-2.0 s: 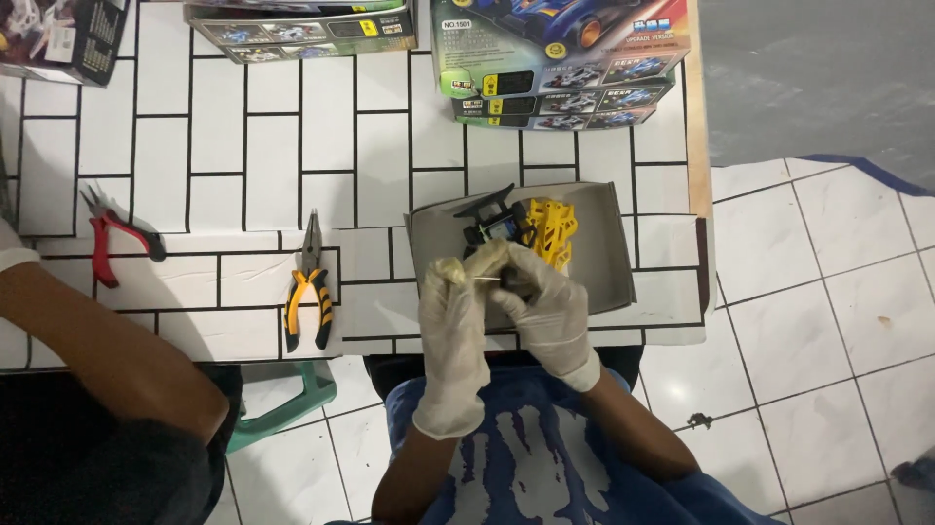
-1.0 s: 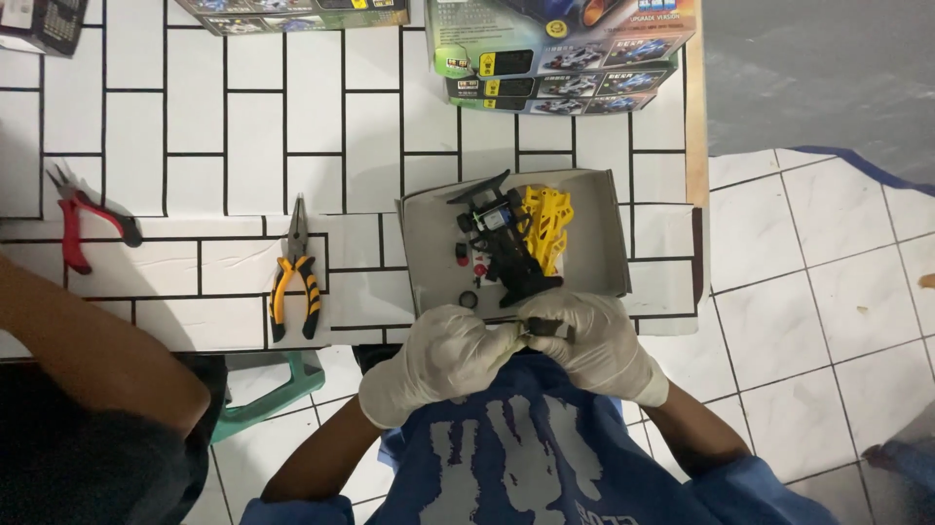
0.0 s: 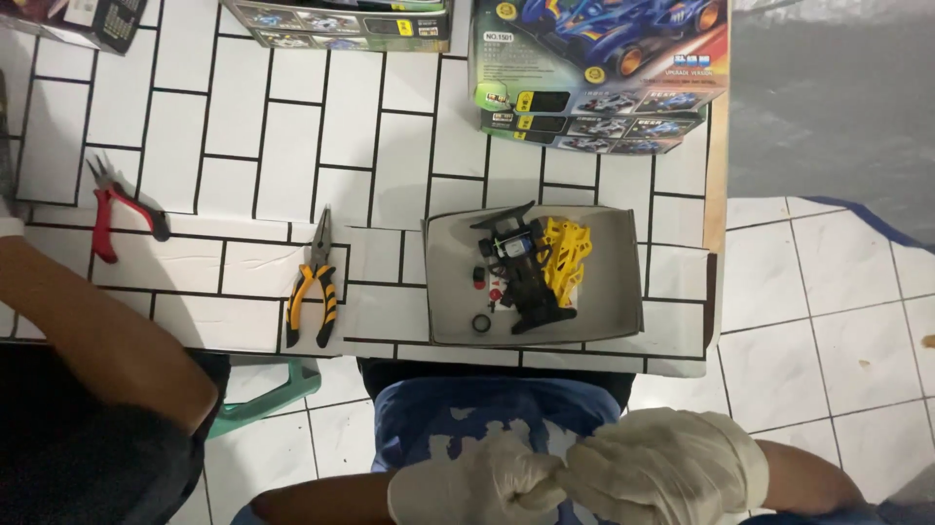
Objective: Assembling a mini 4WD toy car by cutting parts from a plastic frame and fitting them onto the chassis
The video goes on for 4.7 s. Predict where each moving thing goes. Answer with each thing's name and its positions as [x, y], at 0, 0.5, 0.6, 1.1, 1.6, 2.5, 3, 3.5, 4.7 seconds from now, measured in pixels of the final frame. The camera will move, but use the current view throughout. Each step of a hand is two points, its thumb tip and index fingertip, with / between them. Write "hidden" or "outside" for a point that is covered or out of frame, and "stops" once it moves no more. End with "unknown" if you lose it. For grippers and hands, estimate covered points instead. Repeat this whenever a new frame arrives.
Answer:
black toy car chassis: [523, 270] [523, 270] [523, 270] [523, 270] [523, 270] [531, 272] [517, 295] [517, 339] [554, 327]
black wheel with metal axle: [512, 309] [490, 285] stops
left hand: [557, 487]/[527, 485] [513, 309]/[483, 280] [508, 307]/[488, 283] [493, 320]/[504, 298] [512, 343]/[517, 319] [510, 261]/[489, 243] [476, 275]/[502, 266] [483, 293]/[504, 290] [495, 288]/[486, 323]
right hand: [743, 521]/outside [551, 312]/[540, 290] [528, 313]/[524, 289] [527, 319]/[534, 313] [538, 319]/[540, 331] [544, 265]/[553, 254] [530, 280]/[541, 258] [514, 291]/[522, 272] [510, 290]/[524, 310]

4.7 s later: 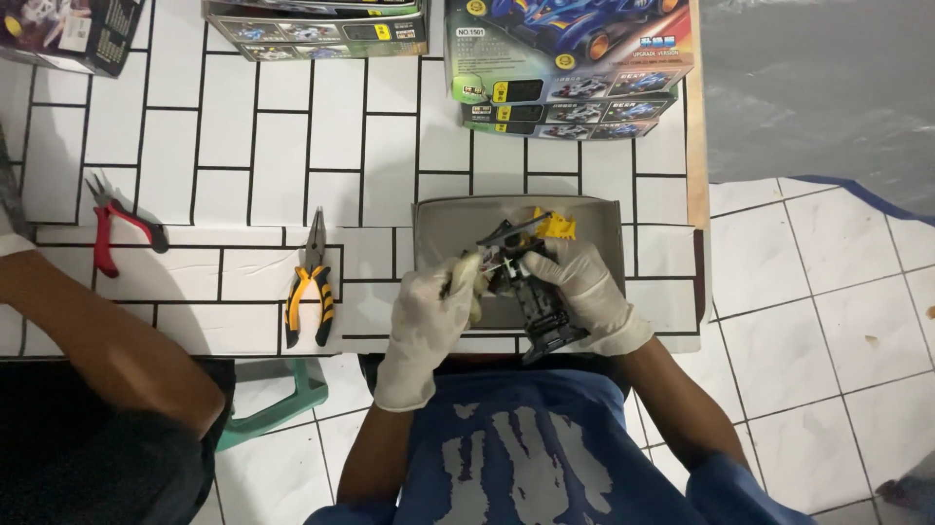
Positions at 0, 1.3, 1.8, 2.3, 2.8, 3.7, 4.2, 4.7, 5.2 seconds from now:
black toy car chassis: [533, 292] [557, 279] [531, 259] [509, 242] [512, 247] [512, 247] [512, 247] [512, 247] [513, 258]
small black wheel: hidden hidden hidden hidden [474, 302] hidden hidden [500, 280] [435, 271]
left hand: [477, 263]/[471, 298] [488, 287]/[456, 308] [473, 287]/[449, 312] [482, 289]/[461, 294] [489, 304]/[465, 302] [489, 270]/[494, 240] [509, 281]/[508, 263] [517, 291]/[516, 275] [440, 275]/[433, 247]
right hand: [490, 262]/[505, 281] [500, 271]/[522, 263] [520, 261]/[523, 226] [500, 242]/[509, 217] [488, 300]/[482, 290] [492, 284]/[497, 263] [504, 282]/[509, 270] [524, 272]/[523, 266] [539, 266]/[540, 250]

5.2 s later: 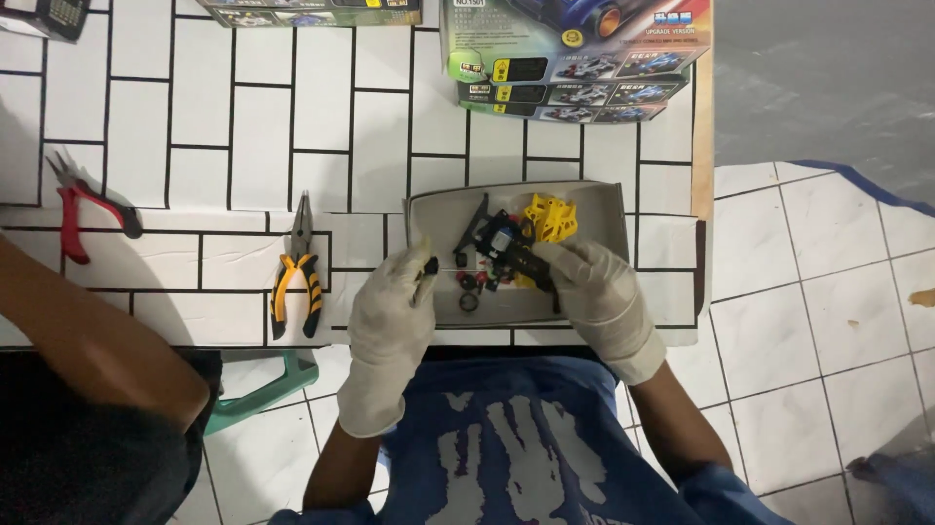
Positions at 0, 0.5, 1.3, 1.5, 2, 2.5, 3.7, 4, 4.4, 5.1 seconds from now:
black toy car chassis: [513, 252] [515, 256] [521, 225] [517, 234] [543, 242] [522, 251] stops
yellow car body shell: [549, 222] [549, 222] [532, 262] [534, 266] [559, 257] stops
left hand: [435, 269]/[429, 240] [482, 296]/[465, 281] [456, 226]/[455, 200] [482, 243]/[469, 237] [494, 242]/[479, 239] [509, 309]/[504, 287] [518, 299]/[506, 268] [517, 297]/[514, 282] [519, 296]/[516, 285] [504, 304]/[508, 290]
right hand: [538, 259]/[540, 242] [544, 282]/[553, 250] [568, 264]/[569, 252] [580, 264]/[581, 253] [573, 267]/[582, 251] [504, 303]/[503, 285] [501, 289]/[510, 277] [510, 287]/[527, 271] [507, 300]/[524, 286] [511, 287]/[526, 285]

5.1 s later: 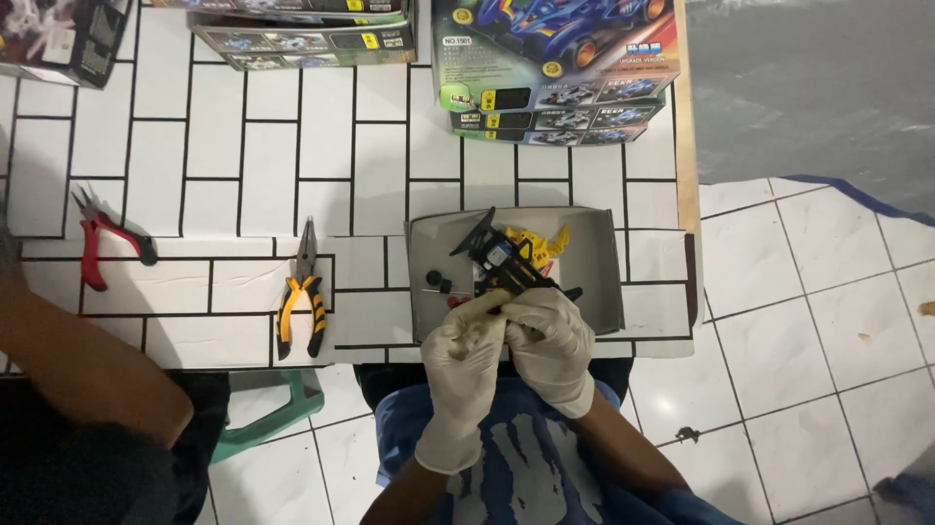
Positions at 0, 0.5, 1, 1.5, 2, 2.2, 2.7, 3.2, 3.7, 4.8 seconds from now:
black toy car chassis: [510, 264] [510, 264] [510, 264] [510, 264] [512, 271] [526, 258] [489, 270] [480, 329] [484, 346] [477, 314]
small black wheel: hidden [496, 314] [501, 325] [445, 289] [462, 274] [468, 269] stops
left hand: [495, 316]/[499, 303] [495, 319]/[496, 304] [514, 339]/[509, 323] [463, 297]/[441, 274] [473, 244]/[455, 208] [458, 265]/[438, 248] [452, 277]/[464, 255] [475, 279]/[496, 275] [497, 302]/[513, 293] [466, 293]/[485, 285]
right hand: [501, 301]/[517, 298] [494, 307]/[510, 305] [510, 333]/[518, 336] [588, 283]/[574, 276] [517, 306]/[534, 259] [507, 295]/[536, 258] [513, 298]/[501, 272] [500, 306]/[496, 277] [496, 310]/[499, 289] [472, 297]/[493, 267]

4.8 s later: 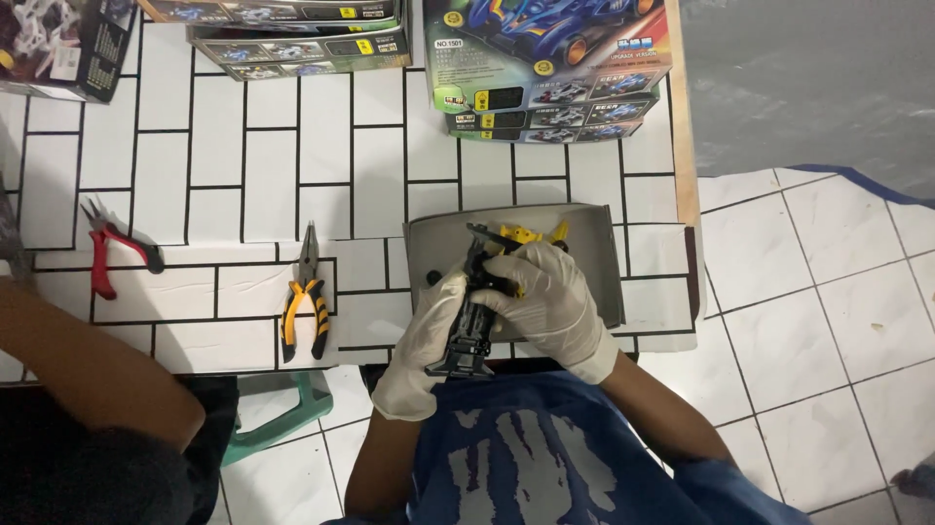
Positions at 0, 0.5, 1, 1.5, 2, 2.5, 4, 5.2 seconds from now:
black toy car chassis: [473, 309] [472, 299] [455, 307] [468, 310] [468, 310] [469, 325] [473, 316] [484, 325]
left hand: [466, 290]/[485, 283] [458, 292]/[481, 285] [469, 303]/[487, 286] [466, 292]/[485, 259] [463, 306]/[481, 269] [462, 307]/[481, 277] [475, 333]/[463, 302] [471, 334]/[471, 294]
right hand: [471, 294]/[491, 264] [470, 292]/[486, 274] [537, 267]/[545, 246] [472, 289]/[488, 286] [474, 305]/[485, 292] [471, 322]/[483, 304] [500, 295]/[493, 279] [485, 323]/[493, 307]

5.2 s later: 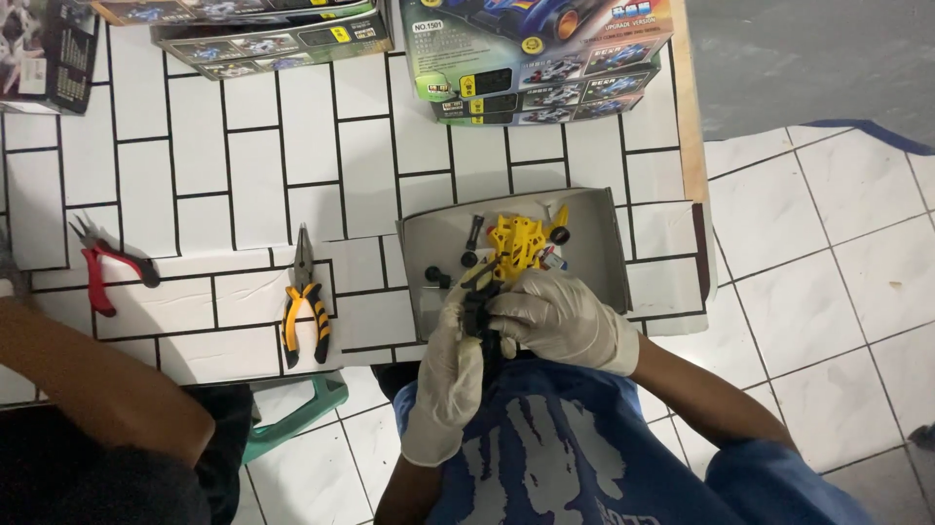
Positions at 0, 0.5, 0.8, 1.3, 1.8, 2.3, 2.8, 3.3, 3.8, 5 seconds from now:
black toy car chassis: [484, 324] [480, 324] [483, 326] [463, 333] [471, 333] [470, 334] [470, 342] [470, 342] [482, 337] [480, 310]
left hand: [473, 329]/[471, 287] [474, 336]/[470, 297] [473, 340]/[475, 284] [495, 355]/[488, 300] [503, 350]/[490, 300] [505, 335]/[486, 293] [499, 337]/[476, 304] [500, 342]/[476, 320] [513, 336]/[472, 340] [504, 340]/[468, 267]
right hand: [485, 322]/[492, 304] [491, 328]/[493, 311] [492, 322]/[504, 316] [496, 346]/[484, 322] [491, 348]/[489, 327] [479, 327]/[483, 323] [480, 323]/[486, 329] [478, 323]/[487, 318] [481, 326]/[475, 330] [492, 334]/[491, 338]

